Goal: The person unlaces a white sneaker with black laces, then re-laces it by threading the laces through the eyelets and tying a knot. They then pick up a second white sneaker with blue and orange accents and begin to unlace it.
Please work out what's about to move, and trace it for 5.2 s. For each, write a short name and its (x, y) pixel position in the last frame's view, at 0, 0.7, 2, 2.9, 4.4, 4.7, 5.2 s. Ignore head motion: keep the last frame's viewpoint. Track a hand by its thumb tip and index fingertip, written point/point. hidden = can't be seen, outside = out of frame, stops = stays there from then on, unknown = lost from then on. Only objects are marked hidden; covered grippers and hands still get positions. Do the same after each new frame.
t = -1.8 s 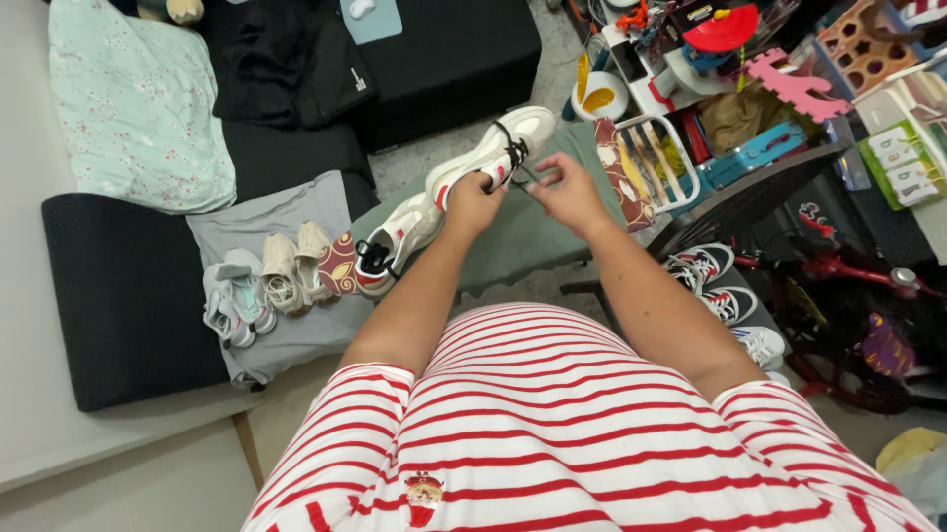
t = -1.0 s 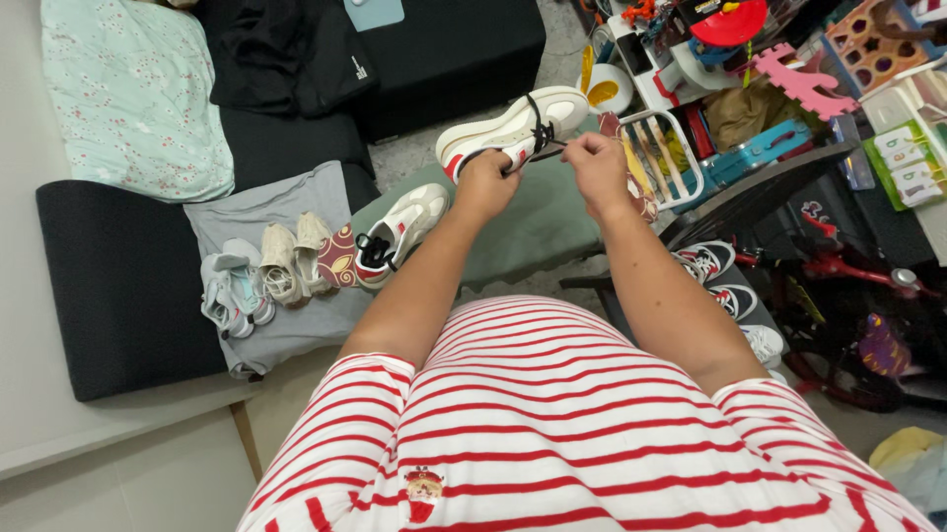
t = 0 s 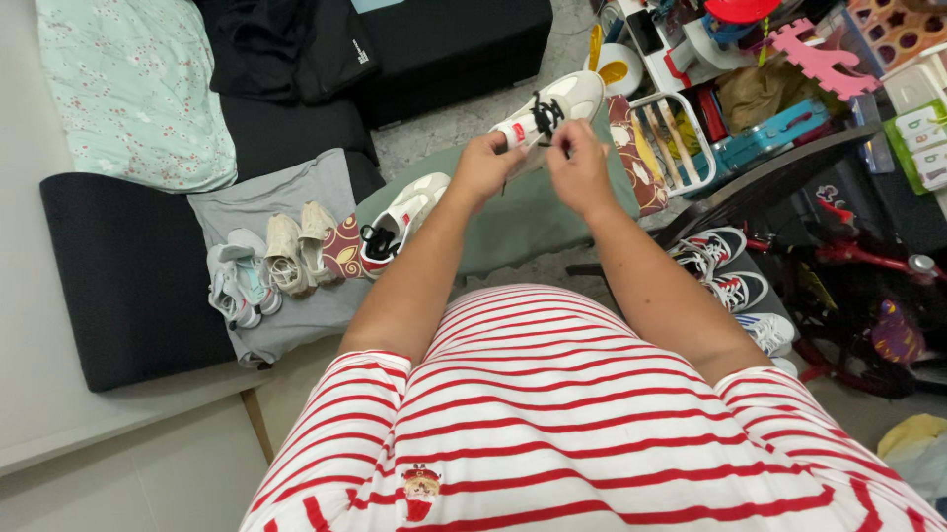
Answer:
white sneaker with red accents: (539, 124) (500, 121) (529, 127) (482, 75) (515, 114) (512, 113) (514, 127)
black shoelace: (546, 118) (509, 118) (539, 127) (505, 105) (529, 134) (527, 148) (525, 140)
left hand: (525, 150)/(526, 147) (492, 138)/(497, 136) (508, 146)/(510, 138) (472, 89)/(476, 87) (515, 117)/(517, 120) (523, 119)/(523, 128) (503, 125)/(502, 136)
right hand: (553, 147)/(557, 146) (519, 167)/(530, 168) (559, 132)/(569, 133) (543, 184)/(535, 193) (547, 132)/(551, 130) (533, 123)/(551, 115) (530, 167)/(534, 158)

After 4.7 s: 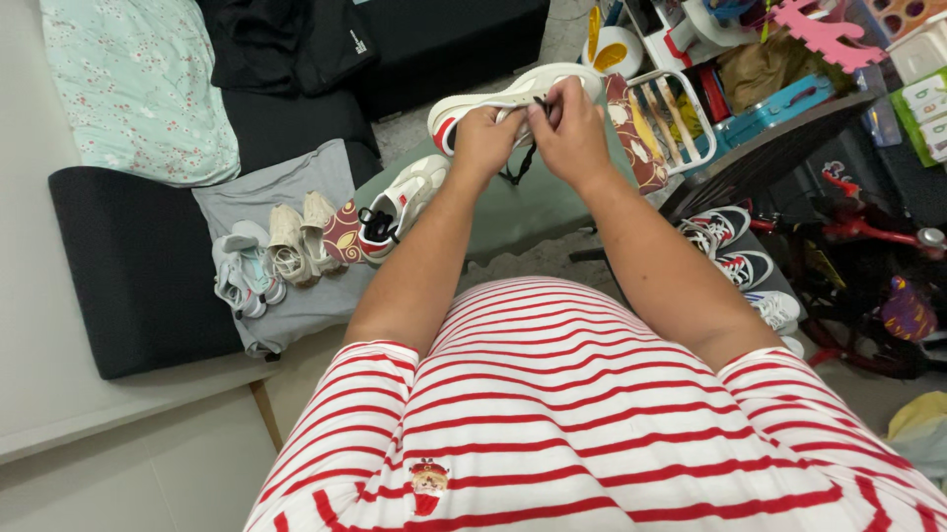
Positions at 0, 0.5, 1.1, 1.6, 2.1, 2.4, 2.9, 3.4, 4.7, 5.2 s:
white sneaker with red accents: (515, 100) (517, 115) (524, 116) (494, 110) (490, 128) (483, 120) (481, 107) (485, 113) (488, 96) (499, 97)
black shoelace: (530, 136) (528, 128) (534, 158) (514, 130) (516, 162) (505, 140) (501, 141) (508, 164) (524, 112) (530, 111)
left hand: (525, 107)/(526, 116) (505, 113)/(504, 125) (523, 121)/(521, 123) (495, 116)/(494, 119) (502, 142)/(499, 135) (479, 126)/(476, 131) (474, 110)/(474, 106) (500, 130)/(502, 121) (503, 126)/(497, 111) (513, 130)/(511, 116)
right hand: (536, 111)/(554, 102) (533, 156)/(537, 147) (537, 126)/(533, 129) (525, 170)/(529, 167) (522, 136)/(521, 130) (527, 148)/(525, 140) (543, 220)/(545, 215) (517, 124)/(527, 120) (554, 116)/(564, 104) (527, 137)/(535, 134)

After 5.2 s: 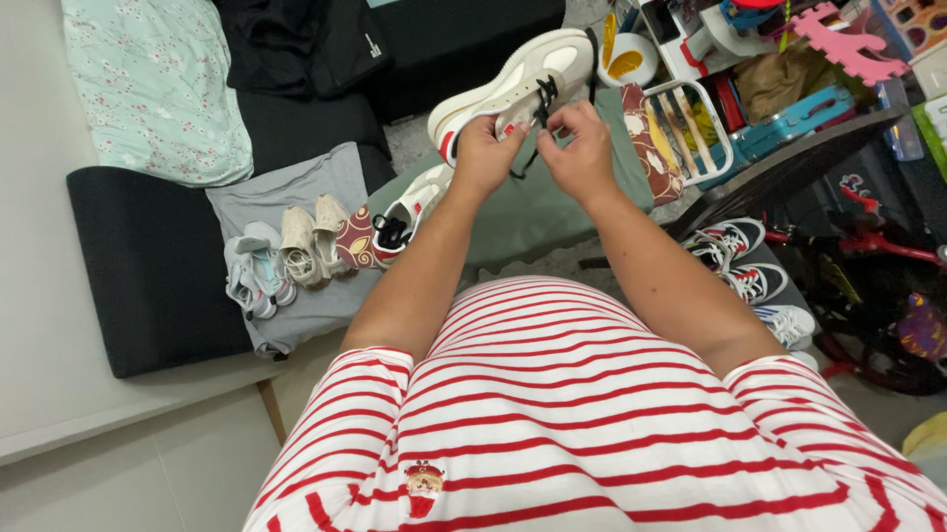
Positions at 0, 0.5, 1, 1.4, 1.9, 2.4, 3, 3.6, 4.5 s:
white sneaker with red accents: (513, 93) (517, 95) (515, 119) (532, 161) (525, 154) (540, 154) (536, 128) (523, 148) (512, 127)
black shoelace: (545, 106) (524, 114) (539, 119) (528, 155) (512, 145) (545, 133) (534, 120) (538, 143) (554, 103)
left hand: (527, 126)/(525, 112) (501, 96)/(520, 124) (502, 107)/(516, 141) (526, 140)/(518, 176) (495, 109)/(527, 136) (536, 124)/(540, 138) (531, 130)/(532, 126) (513, 143)/(510, 149) (510, 130)/(508, 126)
right hand: (541, 132)/(549, 129) (545, 124)/(556, 112) (560, 95)/(565, 84) (542, 75)/(539, 41) (546, 156)/(544, 151) (571, 115)/(573, 110) (544, 131)/(552, 128) (563, 144)/(562, 132) (656, 55)/(651, 57)

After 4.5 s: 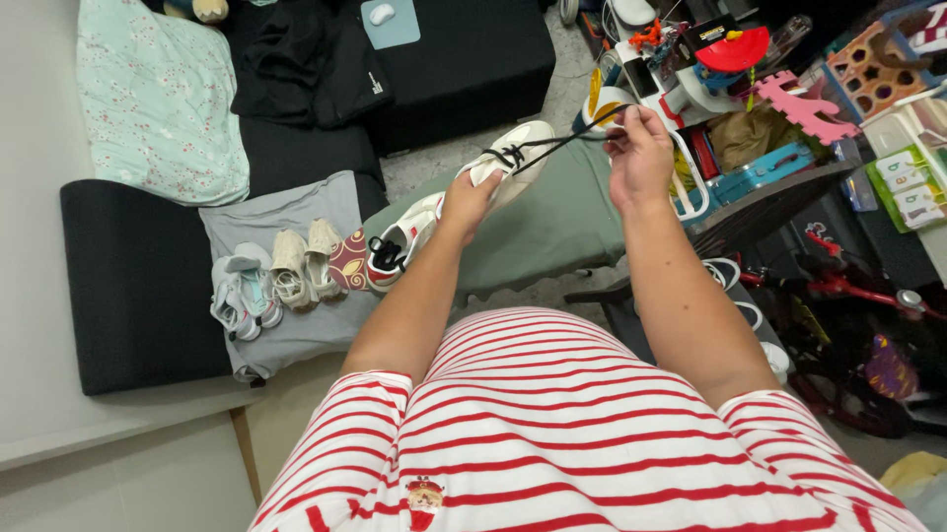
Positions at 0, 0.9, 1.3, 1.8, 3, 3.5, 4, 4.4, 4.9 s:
white sneaker with red accents: (502, 167) (514, 143) (510, 147) (512, 153) (512, 154) (518, 158) (532, 175) stops
black shoelace: (542, 148) (530, 135) (535, 148) (542, 149) (548, 166) (551, 162) (565, 188) (565, 186) (569, 178)
left hand: (499, 170)/(498, 166) (521, 161)/(515, 148) (524, 173)/(518, 161) (538, 181)/(528, 165) (535, 190)/(528, 168) (540, 191)/(529, 172) (550, 212)/(539, 198) (551, 214)/(544, 194) (560, 207)/(547, 194)
right hand: (636, 111)/(631, 113) (545, 167)/(553, 167) (543, 161)/(547, 155) (557, 160)/(563, 157) (568, 151)/(571, 152) (565, 162)/(568, 167) (583, 190)/(577, 192) (583, 184)/(583, 193) (572, 195)/(577, 199)

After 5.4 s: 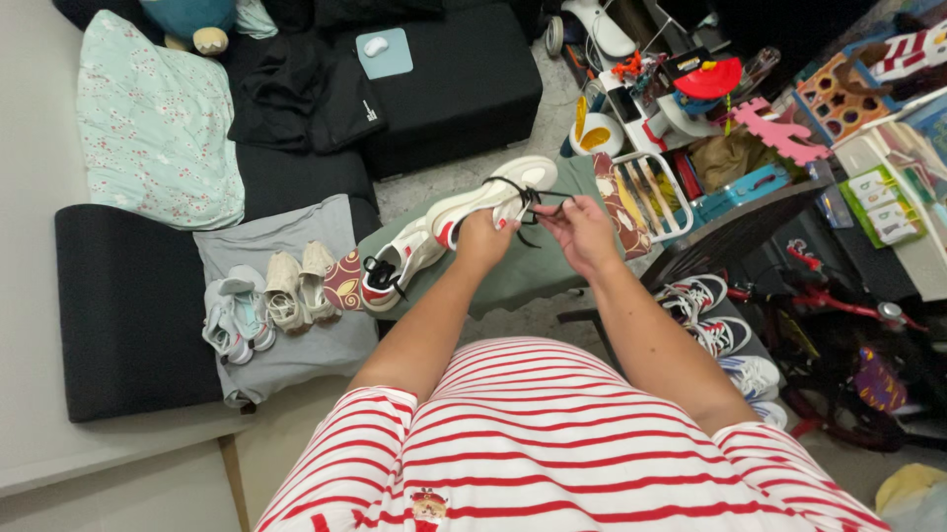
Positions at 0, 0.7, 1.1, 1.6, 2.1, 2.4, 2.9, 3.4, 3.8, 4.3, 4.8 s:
white sneaker with red accents: (493, 199) (479, 174) (471, 174) (507, 172) (520, 177) (509, 155) (509, 156) (510, 162) (516, 170) (518, 179) (520, 196)
black shoelace: (528, 198) (516, 176) (513, 187) (528, 189) (538, 194) (537, 179) (528, 205) (527, 210) (519, 240) (525, 234) (524, 246)
left hand: (516, 224)/(501, 209) (501, 195)/(485, 175) (491, 193)/(477, 183) (527, 198)/(514, 183) (526, 196)/(516, 179) (515, 177)/(503, 162) (525, 192)/(516, 180) (529, 200)/(524, 182) (535, 212)/(528, 196) (531, 213)/(522, 195) (534, 225)/(527, 205)
right hand: (566, 200)/(561, 201) (604, 195)/(600, 197) (601, 195)/(600, 201) (536, 196)/(541, 183) (544, 191)/(548, 190) (545, 199)/(554, 198) (547, 179)/(555, 173) (543, 185)/(544, 178) (552, 179)/(559, 177) (547, 204)/(553, 198) (548, 205)/(552, 205)

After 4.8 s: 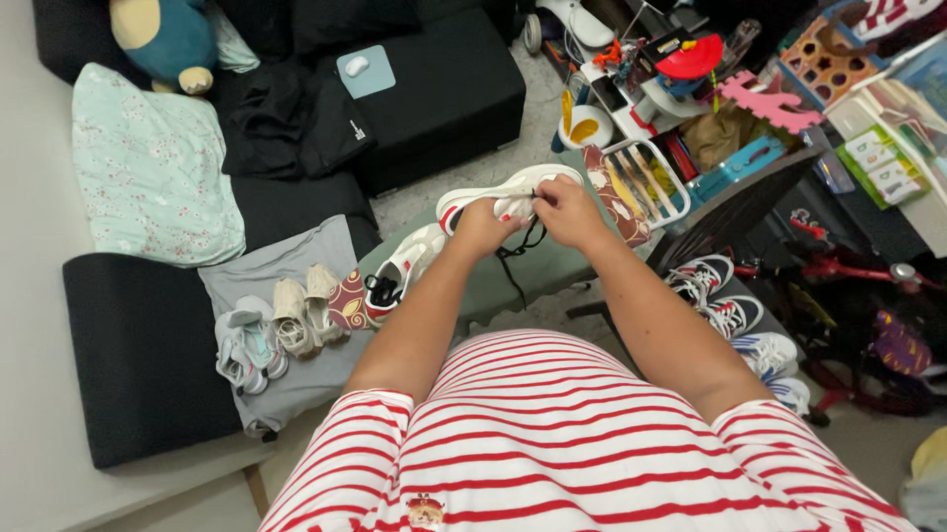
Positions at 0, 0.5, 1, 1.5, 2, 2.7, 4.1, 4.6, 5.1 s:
white sneaker with red accents: (507, 197) (507, 191) (484, 190) (478, 193) (464, 197) (473, 193) (491, 168) (498, 170) (501, 171)
black shoelace: (518, 244) (516, 240) (508, 212) (515, 230) (495, 209) (511, 211) (520, 234) stops
left hand: (525, 223)/(516, 204) (526, 221)/(511, 208) (496, 210)/(479, 197) (507, 218)/(495, 209) (484, 212)/(466, 197) (498, 213)/(481, 206) (507, 196)/(504, 188) (515, 203)/(511, 190) (517, 205)/(514, 188)
right hand: (535, 201)/(539, 200) (531, 194)/(537, 204) (505, 235)/(513, 238) (498, 193)/(520, 180) (528, 173)/(529, 173) (523, 190)/(532, 180) (516, 189)/(522, 185) (533, 175)/(541, 174) (525, 178)/(528, 177)

